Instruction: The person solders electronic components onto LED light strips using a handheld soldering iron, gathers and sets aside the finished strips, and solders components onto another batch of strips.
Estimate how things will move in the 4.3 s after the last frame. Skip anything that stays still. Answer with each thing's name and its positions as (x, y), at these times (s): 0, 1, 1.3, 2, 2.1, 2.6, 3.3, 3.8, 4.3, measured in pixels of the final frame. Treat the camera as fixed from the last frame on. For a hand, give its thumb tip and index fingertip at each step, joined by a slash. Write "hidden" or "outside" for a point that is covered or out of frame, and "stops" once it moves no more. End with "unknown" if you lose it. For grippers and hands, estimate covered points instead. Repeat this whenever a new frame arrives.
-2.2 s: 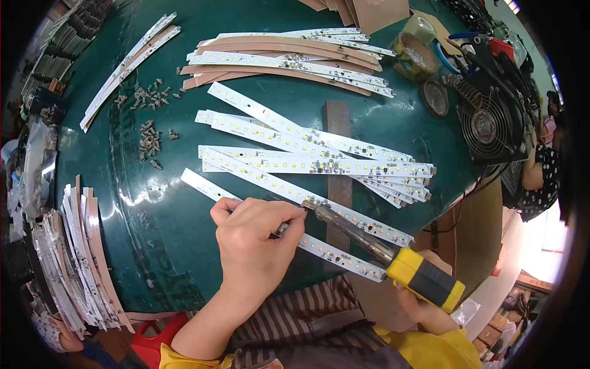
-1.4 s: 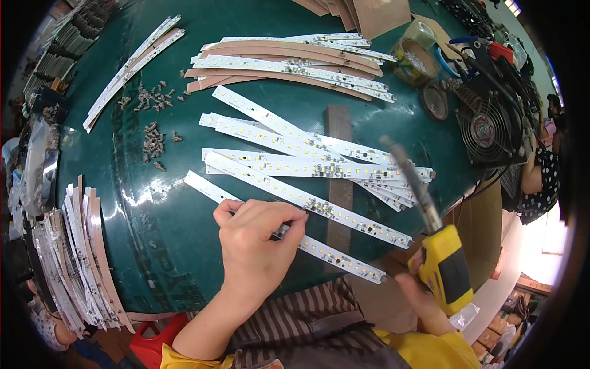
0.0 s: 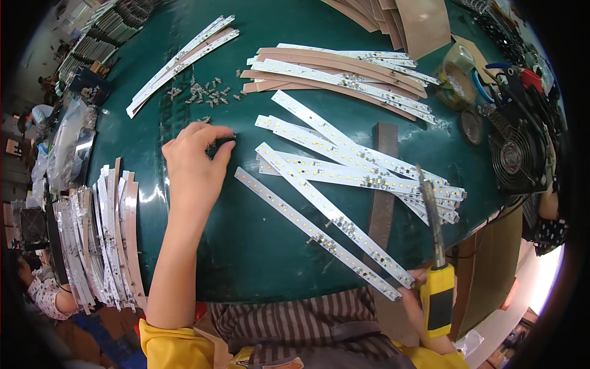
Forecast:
yellow soldering gun: (439, 279) (446, 182) (442, 232) (434, 248) (434, 247) (428, 251) (458, 256) (472, 254) (469, 261)
white LED strip: (337, 218) (348, 241) stops
white LED strip: (369, 179) (365, 191) (362, 211) (354, 220) (359, 210) stops
white LED strip: hidden (370, 175) (363, 188) stops
left hand: (231, 142)/(226, 131) (228, 142)/(220, 143) (225, 150)/(224, 145) (265, 182)/(265, 174) (321, 218)/(324, 213) (335, 224)/(340, 218) (363, 264)/(364, 256) (399, 310)/(413, 289) (349, 237)/(360, 228)
right hand: (400, 293)/(421, 276) (437, 217)/(458, 193) (426, 255)/(449, 236) (411, 271)/(437, 253) (411, 271)/(437, 252) (404, 277)/(433, 257) (402, 292)/(434, 262) (417, 296)/(445, 264) (434, 289)/(446, 264)

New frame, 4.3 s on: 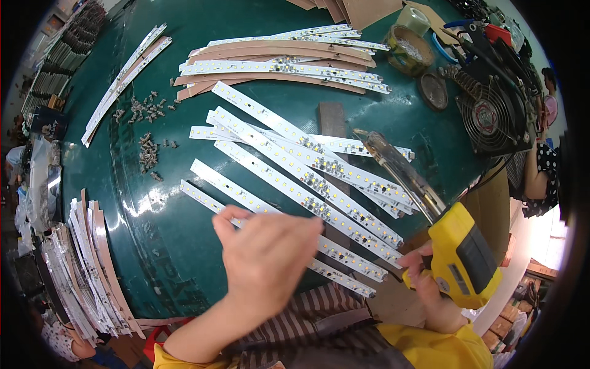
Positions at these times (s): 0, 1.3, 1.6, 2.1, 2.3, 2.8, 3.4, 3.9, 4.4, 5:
yellow soldering gun: (452, 238) (405, 257) (405, 263) (425, 259) (433, 253) (427, 245) (420, 259) (413, 265) (432, 234) (406, 237)
white LED strip: (313, 204) (313, 204) (313, 204) (313, 204) (313, 204) (309, 203) (302, 205) (305, 214) stops
small dark capacitor: hidden hidden hidden hidden hidden hidden (175, 145) (303, 185) stops
left hand: (307, 233)/(315, 223) (291, 220)/(292, 212) (291, 218)/(291, 211) (292, 216)/(291, 212) (291, 216)/(290, 212) (288, 217)/(284, 211) (173, 151)/(167, 146) (296, 197)/(294, 185) (292, 195)/(292, 184) (289, 196)/(291, 188)
right hand: (415, 275)/(426, 244) (396, 284)/(394, 272) (394, 288)/(397, 270) (407, 282)/(402, 272) (403, 280)/(409, 259) (392, 267)/(417, 247) (388, 279)/(400, 261) (380, 290)/(397, 266) (397, 254)/(425, 228) (391, 248)/(414, 230)

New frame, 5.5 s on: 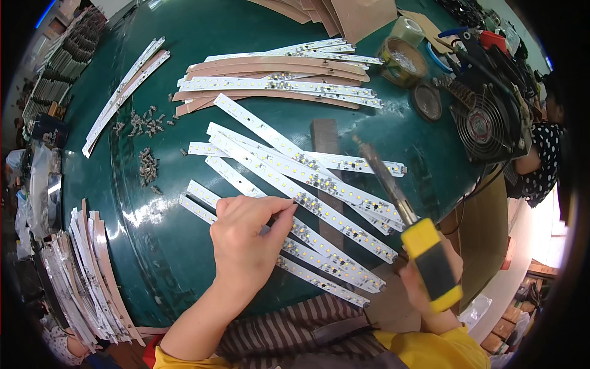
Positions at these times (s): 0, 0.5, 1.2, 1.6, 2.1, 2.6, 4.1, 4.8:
yellow soldering gun: (422, 244) (403, 251) (403, 251) (404, 250) (422, 236) (414, 250) (422, 260) (408, 213)
white LED strip: (307, 200) (307, 200) (307, 200) (307, 200) (307, 200) (307, 200) (297, 218) (311, 238)
small dark capacitor: (296, 203) (298, 202) (298, 202) (298, 202) (296, 201) (297, 202) (289, 225) (280, 227)
left hand: (285, 209)/(285, 203) (286, 209)/(284, 203) (286, 210)/(285, 203) (287, 210)/(283, 204) (287, 210)/(278, 191) (287, 210)/(275, 177) (185, 154)/(176, 148) (208, 177)/(205, 169)
right hand: (394, 274)/(411, 244) (390, 281)/(392, 259) (393, 280)/(394, 258) (393, 279)/(397, 254) (384, 267)/(410, 240) (386, 269)/(410, 245) (378, 286)/(405, 260) (397, 233)/(418, 213)

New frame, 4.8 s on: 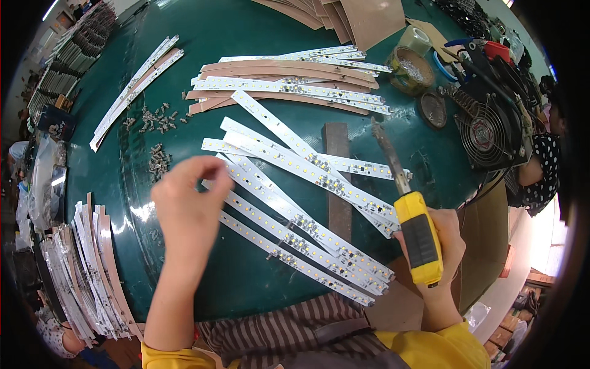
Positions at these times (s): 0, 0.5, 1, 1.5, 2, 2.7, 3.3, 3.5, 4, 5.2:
yellow soldering gun: (413, 216) (413, 252) (410, 256) (405, 261) (424, 262) (414, 262) (419, 255) (428, 245) (433, 267) (433, 257)
white LED strip: (325, 181) (324, 197) (327, 202) (327, 202) (325, 196) (325, 196) (325, 196) (325, 196) (325, 196) (330, 199)
left hand: (223, 174)/(220, 166) (307, 207)/(308, 198) (307, 211)/(311, 204) (309, 218)/(315, 207) (310, 214)/(309, 209) stops
right hand: (402, 235)/(423, 216) (399, 260)/(418, 244) (392, 266)/(414, 250) (389, 271)/(409, 252) (404, 284)/(409, 266) (400, 284)/(407, 263) (399, 281)/(407, 262) (408, 276)/(416, 255) (404, 284)/(412, 265) (403, 266)/(417, 253)

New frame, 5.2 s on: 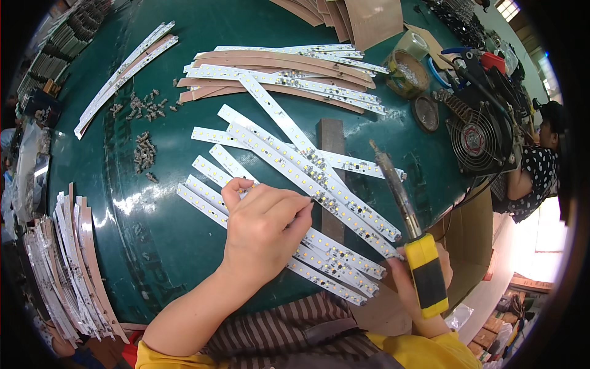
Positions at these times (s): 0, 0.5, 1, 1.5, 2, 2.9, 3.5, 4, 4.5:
yellow soldering gun: (422, 256) (418, 254) (431, 254) (427, 257) (446, 230) (409, 202) (414, 235) (405, 249) (401, 253)
white LED strip: (323, 196) (324, 197) (298, 213) (301, 216) (306, 222) stops
white LED strip: (315, 173) (315, 173) (315, 173) (315, 173) (315, 173) (315, 173) (316, 185) (313, 191) (313, 189)
small dark capacitor: hidden hidden hidden (181, 105) (179, 113) hidden hidden (303, 192) (302, 189)
left hand: (302, 208)/(303, 206) (301, 209)/(304, 206) (203, 181)/(200, 172) (173, 112)/(173, 104) (170, 117)/(169, 113) (198, 113)/(193, 114) (272, 190)/(277, 181) (294, 198)/(296, 191) (288, 198)/(295, 187)
right hand: (391, 265)/(406, 252) (393, 256)/(411, 245) (393, 268)/(400, 253) (391, 280)/(401, 258) (412, 254)/(424, 231) (405, 218)/(419, 201) (391, 253)/(414, 229) (383, 265)/(405, 244) (381, 266)/(403, 249)

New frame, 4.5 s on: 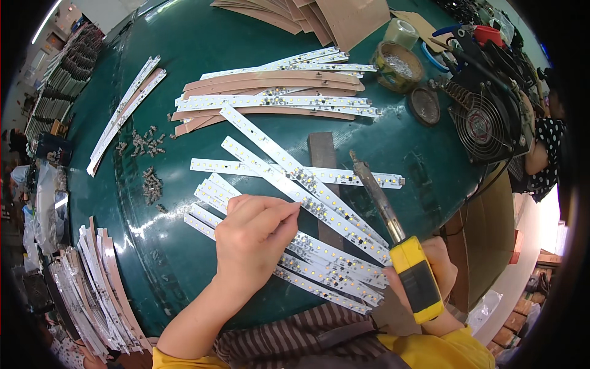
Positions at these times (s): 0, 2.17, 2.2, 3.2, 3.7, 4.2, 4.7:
yellow soldering gun: (409, 258) (405, 257) (407, 257) (421, 242) (419, 252) (416, 255) (411, 254)
left hand: (288, 215)/(292, 205) (293, 215)/(280, 180) (293, 216)/(281, 180) (297, 217)/(288, 176) (297, 217)/(285, 182) (295, 216)/(289, 208) (295, 216)/(288, 212)
right hand: (390, 272)/(410, 254) (394, 285)/(399, 264) (395, 284)/(399, 265) (388, 271)/(412, 246) (397, 269)/(411, 248) (404, 280)/(403, 260) (403, 278)/(400, 258)

